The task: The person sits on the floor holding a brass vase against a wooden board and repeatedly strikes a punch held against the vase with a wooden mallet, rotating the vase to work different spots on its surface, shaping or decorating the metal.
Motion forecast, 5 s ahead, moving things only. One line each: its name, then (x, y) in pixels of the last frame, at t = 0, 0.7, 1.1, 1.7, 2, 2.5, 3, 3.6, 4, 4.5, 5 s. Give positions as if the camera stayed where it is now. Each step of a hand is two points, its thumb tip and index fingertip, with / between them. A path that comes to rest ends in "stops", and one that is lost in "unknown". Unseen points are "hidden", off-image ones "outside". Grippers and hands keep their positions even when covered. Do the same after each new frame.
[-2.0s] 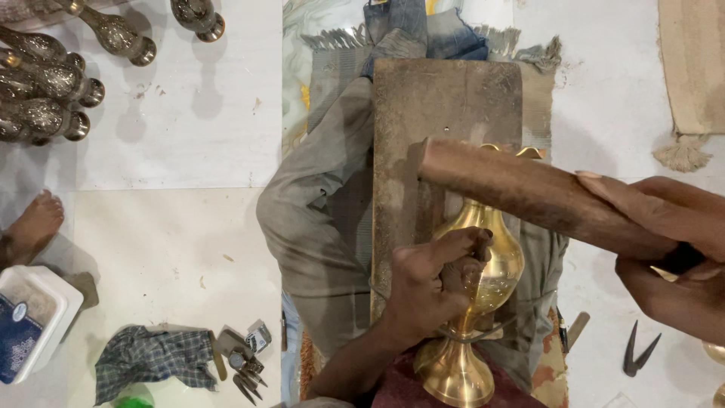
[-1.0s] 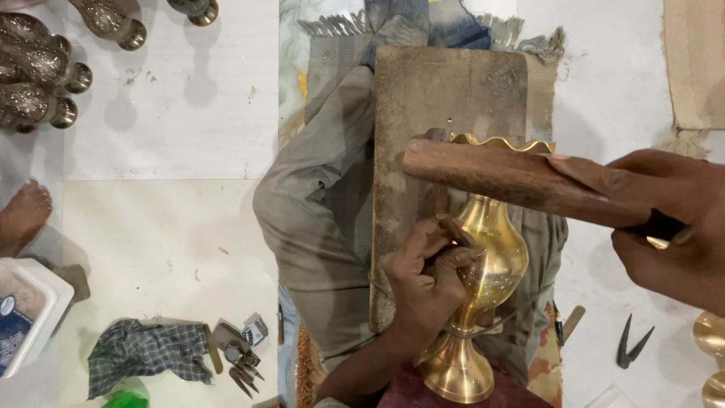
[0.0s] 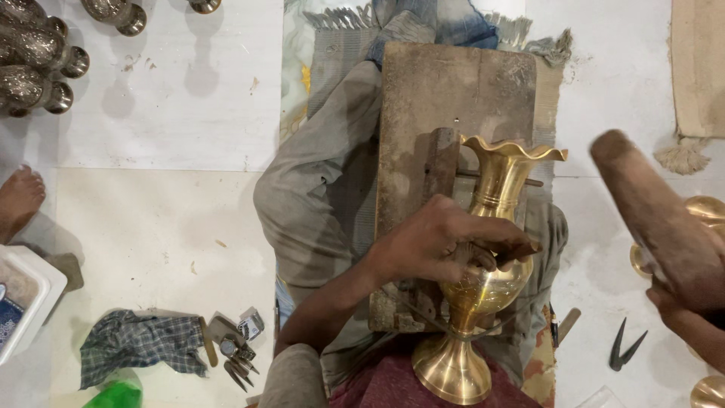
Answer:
brass vase with scalloped rim: (487, 269) (487, 269) (487, 269) (487, 269) (487, 269) (487, 269) (487, 269) (475, 253) (476, 237) (474, 235) (455, 239)
wooden stick mallet: (663, 224) (556, 211) (525, 201) (536, 184) (529, 153) (599, 206) (681, 149) (492, 403) outside outside (526, 406)
slim metal punch: (507, 249) (467, 250) (466, 247) (463, 243) (470, 238) (492, 244) (393, 215) (430, 329) (417, 297) (395, 294) (374, 279)
left hand: (474, 270)/(527, 234) (461, 254)/(475, 246) (459, 260)/(473, 256) (461, 254)/(469, 237) (464, 249)/(480, 238) (472, 251)/(503, 225) (405, 231)/(398, 209) (448, 345)/(447, 327) (437, 315)/(434, 296) (420, 310)/(414, 291) (387, 288)/(381, 276)
right hand: (643, 293)/(645, 233) (630, 232)/(555, 175) (627, 222)/(535, 164) (634, 223)/(554, 157) (640, 208)/(583, 178) (638, 244)/(620, 205) (614, 207)/(623, 177) (477, 382)/(486, 350) (473, 376)/(485, 340) (485, 374)/(479, 356) (448, 392)/(446, 368)

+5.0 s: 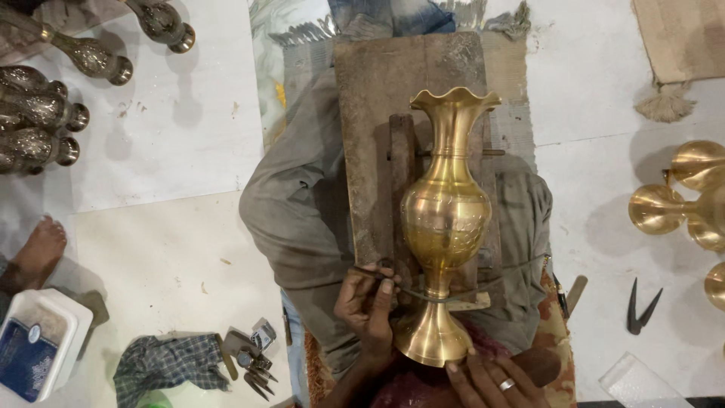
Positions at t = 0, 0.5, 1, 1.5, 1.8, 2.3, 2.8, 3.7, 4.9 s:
brass vase with scalloped rim: (446, 224) (448, 224) (451, 207) (453, 213) (452, 215) (461, 224) (447, 211) stops
wooden stick mallet: (498, 380) (498, 380) (498, 380) (498, 380) (498, 380) (498, 380) (555, 219) (374, 54) (504, 118)
slim metal punch: (374, 275) (382, 282) (380, 285) (373, 283) (371, 258) (425, 217) (429, 210) (444, 214) (447, 199)
left hand: (387, 282)/(380, 271) (393, 288)/(390, 276) (382, 283)/(387, 273) (367, 287)/(380, 279) (363, 260)/(382, 252) (428, 217)/(425, 195) (431, 216)/(424, 189) (445, 217)/(452, 196) (437, 206)/(446, 179)
right hand: (467, 379)/(461, 356) (486, 371)/(484, 341) (478, 344)/(472, 327) (468, 372)/(453, 347) (490, 356)/(486, 335) (483, 371)/(483, 354) (554, 303)/(559, 267) (599, 154)/(501, 113) (638, 203)/(577, 139)

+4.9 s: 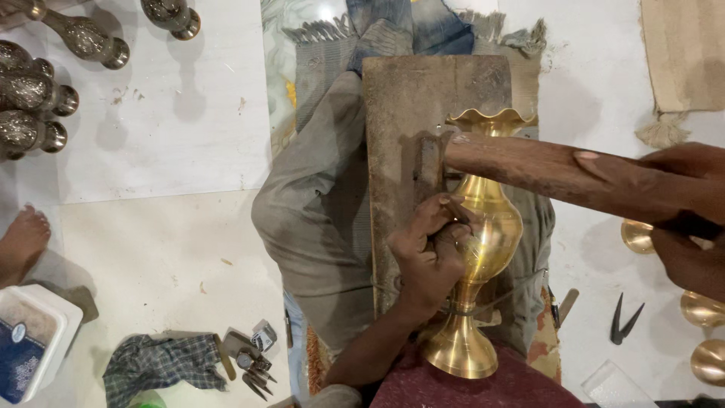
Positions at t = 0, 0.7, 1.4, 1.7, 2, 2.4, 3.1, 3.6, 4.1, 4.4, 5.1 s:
wooden stick mallet: (578, 181) (553, 181) (603, 296) (599, 296) (601, 230) (596, 158) (629, 287) (611, 200) (660, 211) (650, 192) (661, 258)
slim metal punch: (461, 214) (472, 216) (506, 248) (498, 247) (464, 222) (465, 216) (496, 240) (462, 219) (439, 218) (450, 215) (476, 229)
left hand: (450, 220)/(461, 195) (460, 233)/(474, 210) (487, 253)/(530, 245) (482, 247)/(519, 241) (461, 225)/(471, 201) (459, 233)/(468, 203) (483, 247)/(517, 233) (443, 226)/(465, 207) (440, 223)/(448, 215) (443, 228)/(455, 212) (470, 245)/(495, 214)
right hand: (637, 228)/(587, 163) (631, 213)/(564, 142) (611, 352)/(622, 317) (567, 333)/(604, 304) (573, 287)/(607, 226) (651, 215)/(600, 165) (609, 320)/(611, 283) (620, 245)/(571, 185) (591, 215)/(540, 140) (589, 212)/(524, 144) (602, 292)/(601, 237)

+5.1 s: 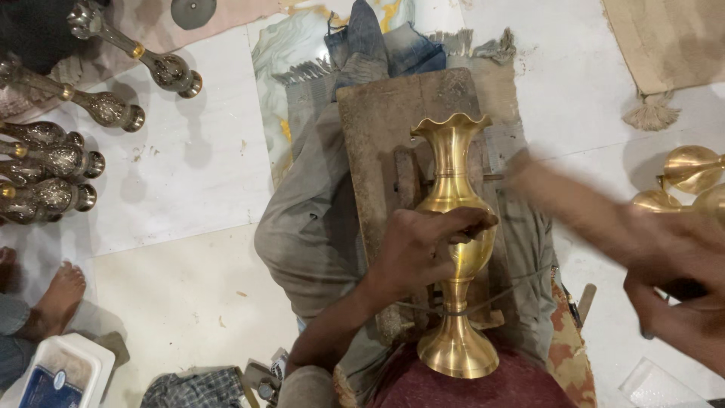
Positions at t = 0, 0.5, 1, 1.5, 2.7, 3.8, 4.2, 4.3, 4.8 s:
wooden stick mallet: (600, 227) (556, 321) (540, 258) (508, 198) (563, 221) (521, 203) (635, 262) (564, 289) (549, 315)
slim metal punch: (472, 233) (493, 267) (447, 232) (447, 230) (450, 237) (447, 236) (477, 249) (486, 256) (477, 234)
left hand: (470, 250)/(489, 215) (486, 268)/(513, 255) (442, 235)/(451, 217) (437, 236)/(447, 218) (440, 243)/(456, 218) (436, 250)/(449, 220) (471, 267)/(489, 240) (465, 270)/(495, 247) (479, 260)/(492, 234)
right hand: (617, 283)/(603, 226) (561, 346)/(588, 322) (533, 304)/(558, 258) (575, 224)/(495, 172) (626, 258)/(585, 198) (582, 234)/(529, 175) (585, 299)/(605, 279) (583, 319)/(604, 304) (521, 347)/(559, 315)

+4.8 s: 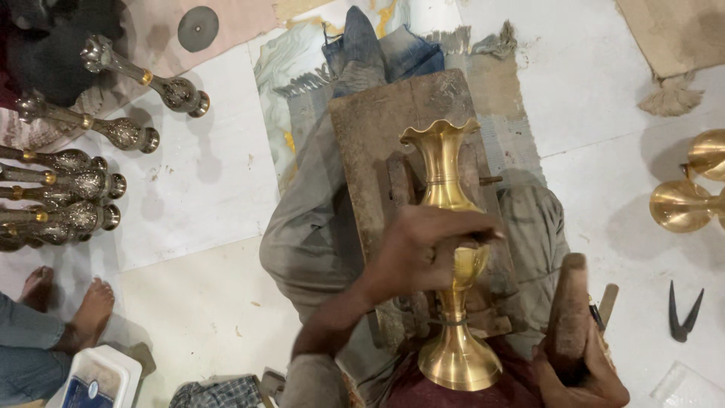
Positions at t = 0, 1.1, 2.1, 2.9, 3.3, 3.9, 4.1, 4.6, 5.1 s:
wooden stick mallet: (570, 317) (536, 221) (590, 211) (496, 199) (598, 183) (565, 306) (539, 283) (503, 206) (577, 292)
slim metal punch: (479, 238) (446, 245) (461, 244) (438, 244) (457, 249) (483, 267) (442, 254) (441, 250) (496, 271)
left hand: (483, 265)/(495, 238) (439, 252)/(446, 238) (453, 261)/(461, 227) (435, 255)/(437, 240) (448, 277)/(456, 238) (452, 270)/(493, 251) (433, 252)/(448, 233) (437, 266)/(441, 247) (452, 275)/(497, 252)
right hand: (542, 352)/(581, 318) (619, 249)/(547, 199) (624, 258)/(595, 182) (609, 244)/(515, 187) (614, 241)/(593, 175) (547, 346)/(578, 307) (538, 322)/(561, 273) (617, 248)/(537, 203) (585, 320)/(603, 291)

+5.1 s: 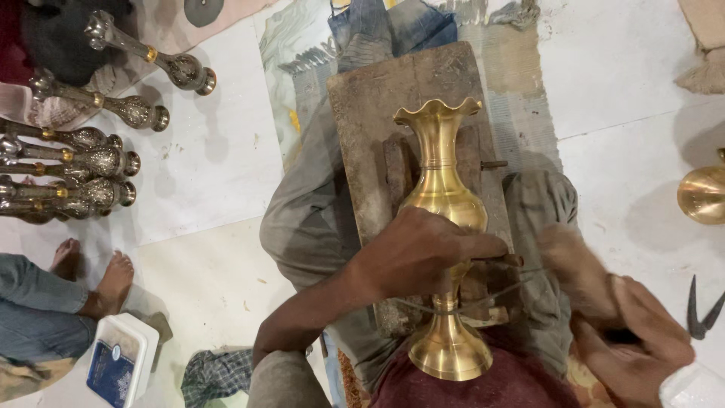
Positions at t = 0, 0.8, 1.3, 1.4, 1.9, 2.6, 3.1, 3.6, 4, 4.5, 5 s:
wooden stick mallet: (587, 283) (558, 231) (573, 220) (539, 247) (617, 306) (626, 276) (661, 307) (696, 371) (680, 334) outside (695, 209)
slim metal punch: (498, 260) (468, 252) (448, 247) (450, 243) (457, 224) (542, 222) (556, 256) (550, 267) (561, 266) (559, 258) (506, 216)
left hand: (453, 261)/(501, 240) (433, 263)/(433, 235) (442, 270)/(447, 233) (442, 270)/(454, 231) (466, 244)/(480, 215) (512, 218)/(562, 217) (523, 230)/(541, 254) (524, 245)/(534, 260) (537, 242)/(554, 263) (528, 233)/(555, 259) (490, 229)/(514, 203)
right hand: (593, 312)/(615, 284) (607, 268)/(563, 212) (605, 268)/(575, 210) (615, 275)/(594, 216) (562, 325)/(600, 292) (591, 323)/(621, 277) (612, 339)/(652, 298) (629, 350)/(671, 315) (625, 347)/(665, 317) (631, 341)/(672, 317) outside

